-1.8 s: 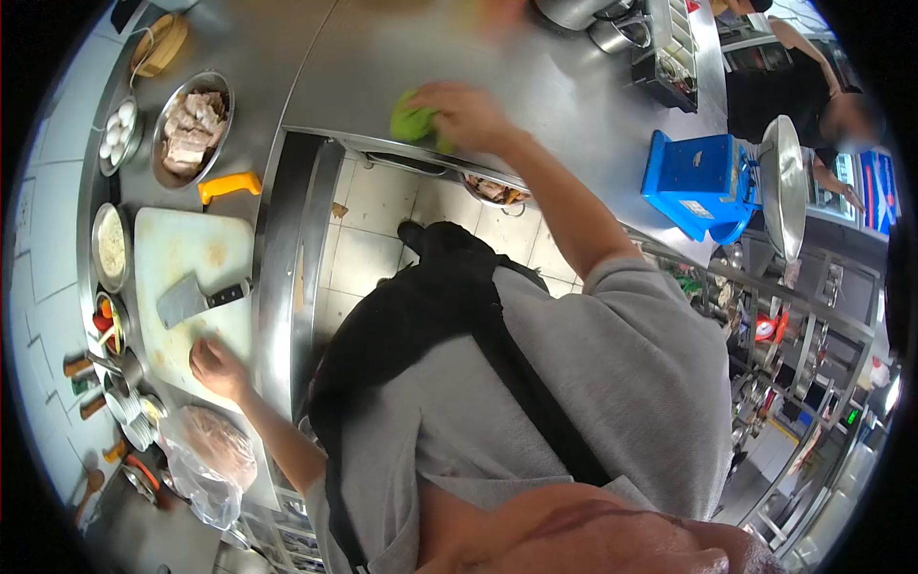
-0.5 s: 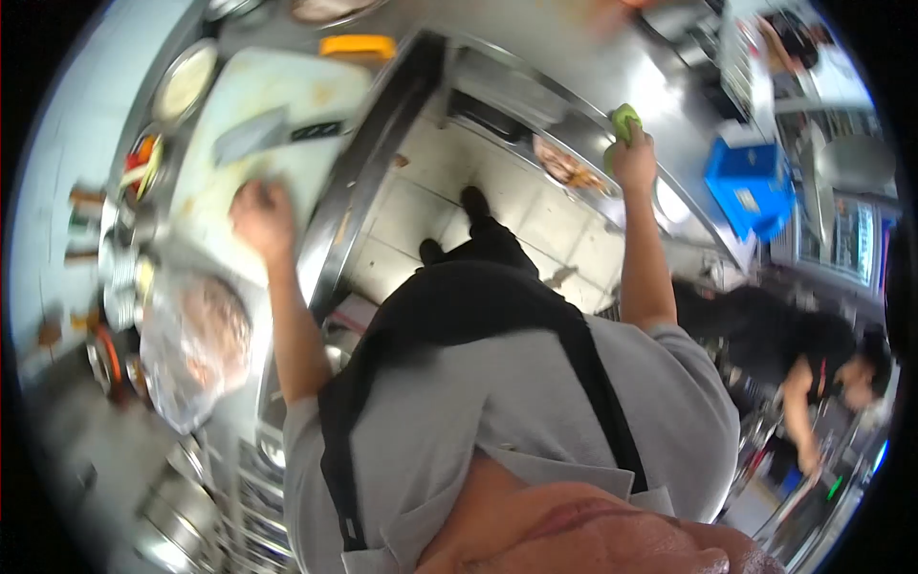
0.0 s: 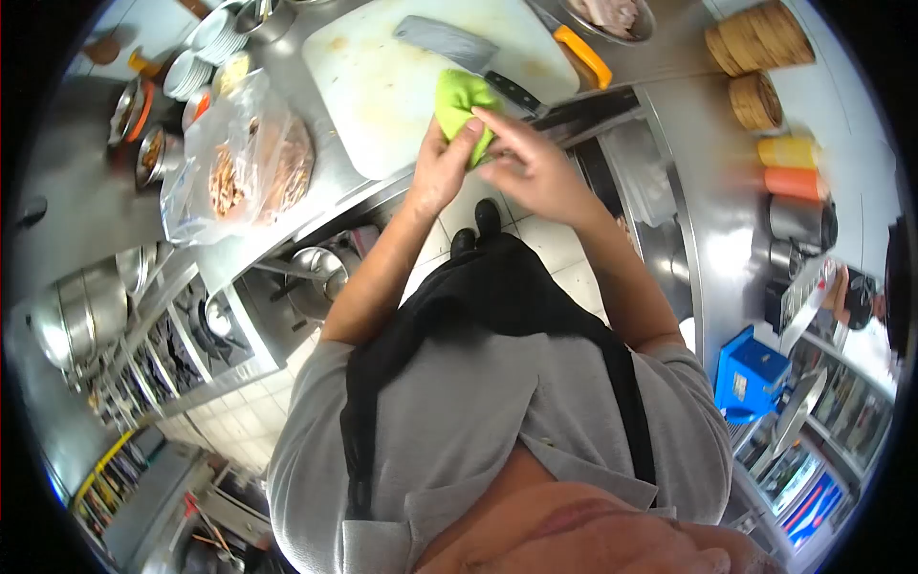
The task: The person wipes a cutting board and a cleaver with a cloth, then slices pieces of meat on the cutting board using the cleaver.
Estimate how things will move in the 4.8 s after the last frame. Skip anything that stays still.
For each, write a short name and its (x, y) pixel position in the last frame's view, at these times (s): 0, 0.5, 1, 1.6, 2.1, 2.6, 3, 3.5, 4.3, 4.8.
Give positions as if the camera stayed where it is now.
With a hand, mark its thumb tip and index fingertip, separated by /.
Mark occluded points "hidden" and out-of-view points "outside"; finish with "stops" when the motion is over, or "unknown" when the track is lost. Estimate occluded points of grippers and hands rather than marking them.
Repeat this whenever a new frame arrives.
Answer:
green cloth: (463, 109) (401, 69) (312, 96) (304, 50) (492, 126) (418, 52) (459, 45) (478, 105) (423, 103) (422, 103)
cleaver with black handle: (462, 52) (459, 51) (455, 48) (481, 46) (575, 67) (510, 38) stops
left hand: (475, 121)/(475, 106) (403, 96)/(397, 75) (324, 117)/(311, 114) (308, 68)/(290, 64) (468, 124)/(485, 95) (412, 75)/(417, 62) (446, 35)/(447, 33) (448, 65)/(466, 61) (421, 101)/(416, 103) (416, 97)/(409, 108)
right hand: (488, 166)/(485, 111) (512, 96)/(505, 75) (509, 96)/(499, 73) (529, 92)/(533, 90) (587, 89)/(585, 83) (537, 93)/(541, 76) (470, 104)/(475, 43) (756, 84)/(767, 74) unknown

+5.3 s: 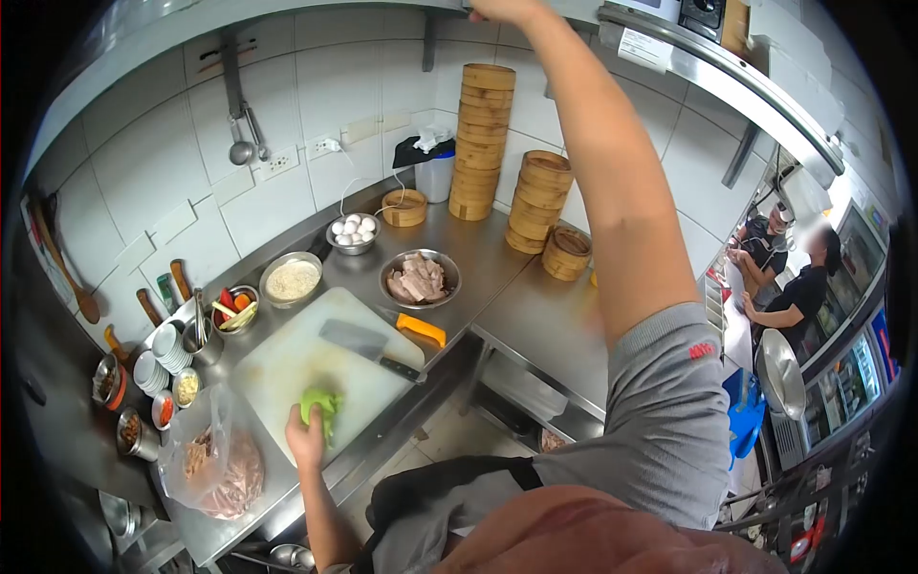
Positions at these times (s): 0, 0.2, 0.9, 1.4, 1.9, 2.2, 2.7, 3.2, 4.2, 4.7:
green cloth: (320, 409) (319, 409) (327, 406) (319, 396) (266, 360) (295, 375) (257, 382) (322, 366) (380, 435) (334, 471)
cleaver with black handle: (364, 344) (364, 344) (359, 343) (358, 346) (357, 364) (358, 376) (366, 363) (369, 400) (339, 375) (385, 424)
left hand: (314, 408)/(313, 412) (315, 408)/(315, 413) (336, 416)/(316, 403) (329, 408)/(306, 393) (284, 377)/(263, 364) (300, 388)/(284, 378) (264, 386)/(253, 383) (329, 379)/(315, 369) (403, 384)/(389, 388) (303, 434)/(307, 451)
right hand: outside outside (394, 374)/(393, 351) (391, 380)/(392, 369) (394, 388)/(390, 399) (398, 398)/(397, 411) (408, 393)/(418, 385) (412, 407)/(410, 400) (424, 432)/(421, 430) (452, 454)/(445, 447)

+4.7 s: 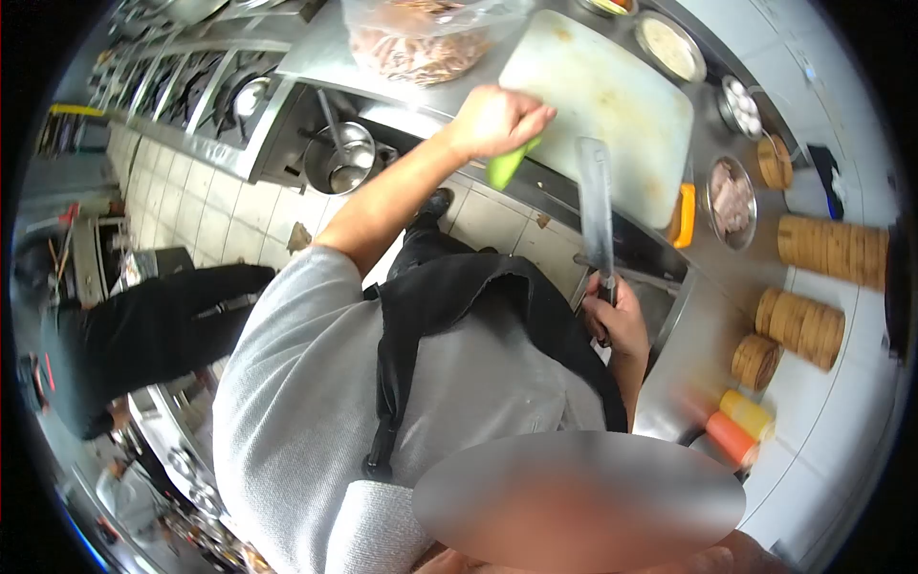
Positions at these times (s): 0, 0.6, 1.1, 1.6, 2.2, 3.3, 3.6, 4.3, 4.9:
green cloth: (508, 162) (293, 146) (270, 75) stops
cleaver with black handle: (597, 212) (622, 124) (614, 105) (615, 116) stops
clear plastic bag of sliced meat: (420, 32) (420, 32) (420, 32) (416, 33) outside (395, 36) (396, 27) (390, 26) (405, 23)
left hand: (551, 114)/(525, 124) (238, 112)/(254, 125) (313, 1)/outside outside outside (325, 31)/(326, 35) (310, 6)/(318, 4) outside outside
right hand: (582, 303)/(588, 292) (611, 166)/(621, 173) (607, 113)/(619, 111) (481, 28)/(521, 5) outside (439, 5)/(452, 7) outside (407, 6)/outside (481, 285)/(471, 284)

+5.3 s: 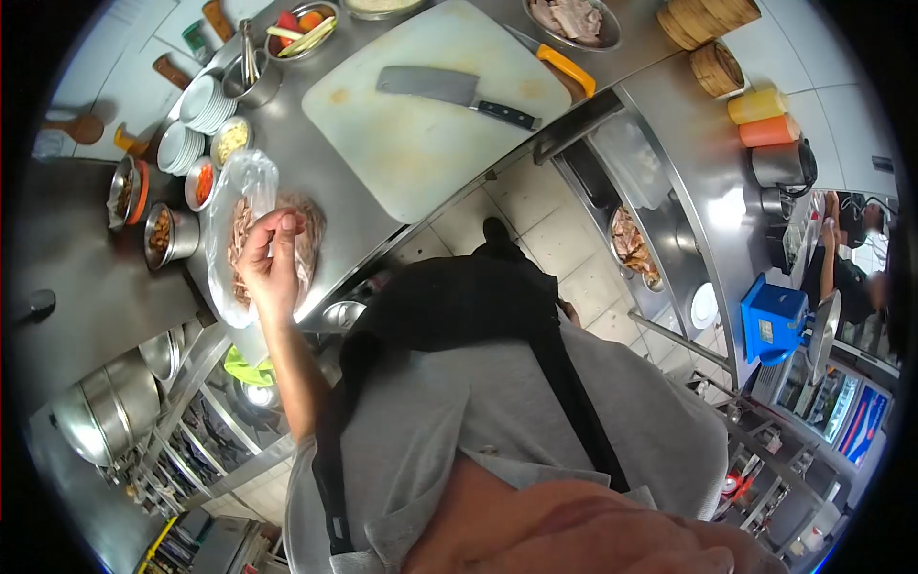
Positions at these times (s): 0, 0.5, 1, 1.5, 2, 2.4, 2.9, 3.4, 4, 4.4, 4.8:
cleaver with black handle: (445, 89) (445, 89) (445, 89) (445, 89) (445, 86) (571, 118) (653, 138) (562, 93) (509, 94) (483, 104) (478, 111)
piece of pork: hidden hidden hidden hidden hidden hidden (573, 20) (433, 111) (439, 119) stops
left hand: (288, 221)/(291, 213) (461, 84)/(458, 83) (530, 129)/(536, 99) (507, 134)/(506, 107) (454, 124)/(448, 103) (533, 10)/outside (573, 9)/(559, 3) (424, 104)/(418, 111) (437, 132)/(418, 113) (438, 126)/(423, 113) (436, 122)/(422, 116)
right hand: (562, 299)/(549, 301) (598, 285)/(585, 284) (624, 261)/(618, 267) (601, 52)/(604, 40) (505, 120)/(504, 103) (617, 158)/(620, 148) (657, 185)/(662, 194) (605, 135)/(600, 122) (552, 115)/(530, 87) (533, 119)/(496, 88) (528, 123)/(488, 97)

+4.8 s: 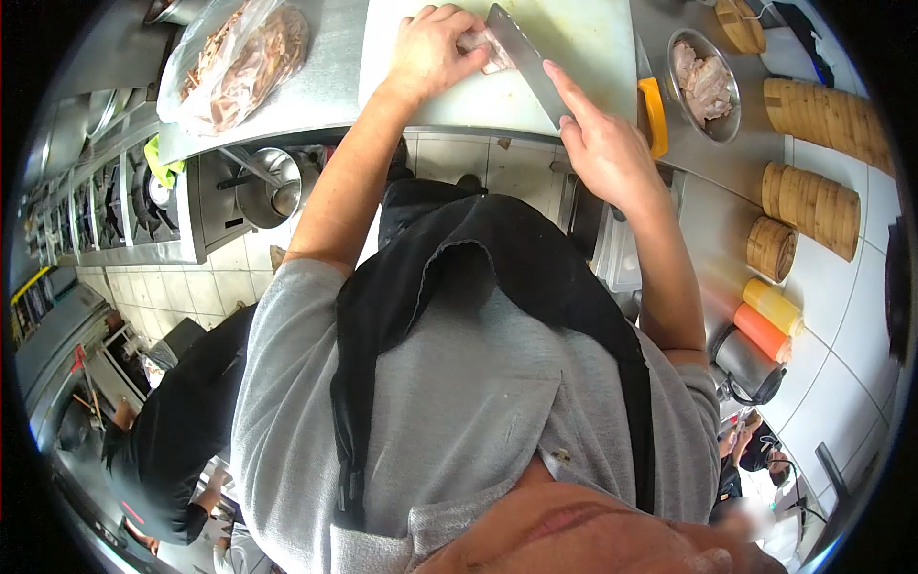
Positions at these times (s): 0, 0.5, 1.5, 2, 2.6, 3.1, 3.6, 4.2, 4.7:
cleaver with black handle: (534, 72) (524, 62) (549, 59) (524, 66) (529, 42) (522, 68) (508, 52) (515, 70) (500, 49)
right hand: (570, 123)/(555, 64) (563, 110)/(543, 53) (576, 103)/(567, 49) (561, 118)/(542, 60) (552, 83)/(542, 31) (560, 122)/(541, 64) (545, 98)/(528, 44) (559, 129)/(534, 69) (536, 96)/(517, 40)

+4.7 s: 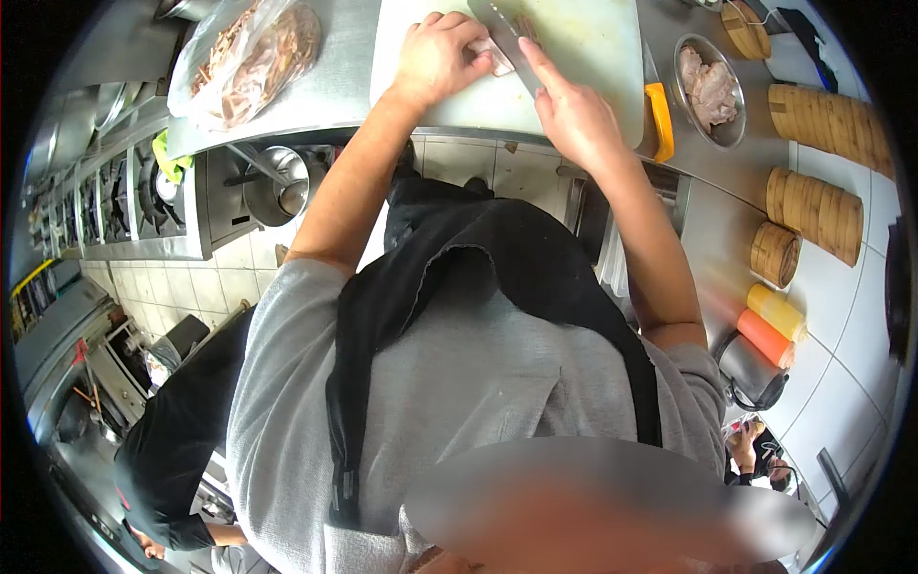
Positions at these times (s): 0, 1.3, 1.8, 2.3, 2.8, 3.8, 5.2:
cleaver with black handle: (511, 52) (526, 57) (512, 67) (521, 62) (511, 72) (513, 73) (598, 52)
piece of pork: (491, 55) (490, 56) (491, 57) (489, 56) (487, 57) (486, 56) (534, 50)
left hand: (485, 58)/(483, 38) (476, 56)/(471, 39) (481, 59)/(475, 40) (480, 61)/(468, 38) (482, 63)/(473, 43) (474, 51)/(473, 40) (535, 54)/(518, 40)
right hand: (546, 99)/(528, 43) (564, 111)/(547, 52) (551, 121)/(529, 66) (556, 118)/(541, 60) (546, 124)/(524, 67) (552, 125)/(530, 70) (601, 85)/(616, 54)

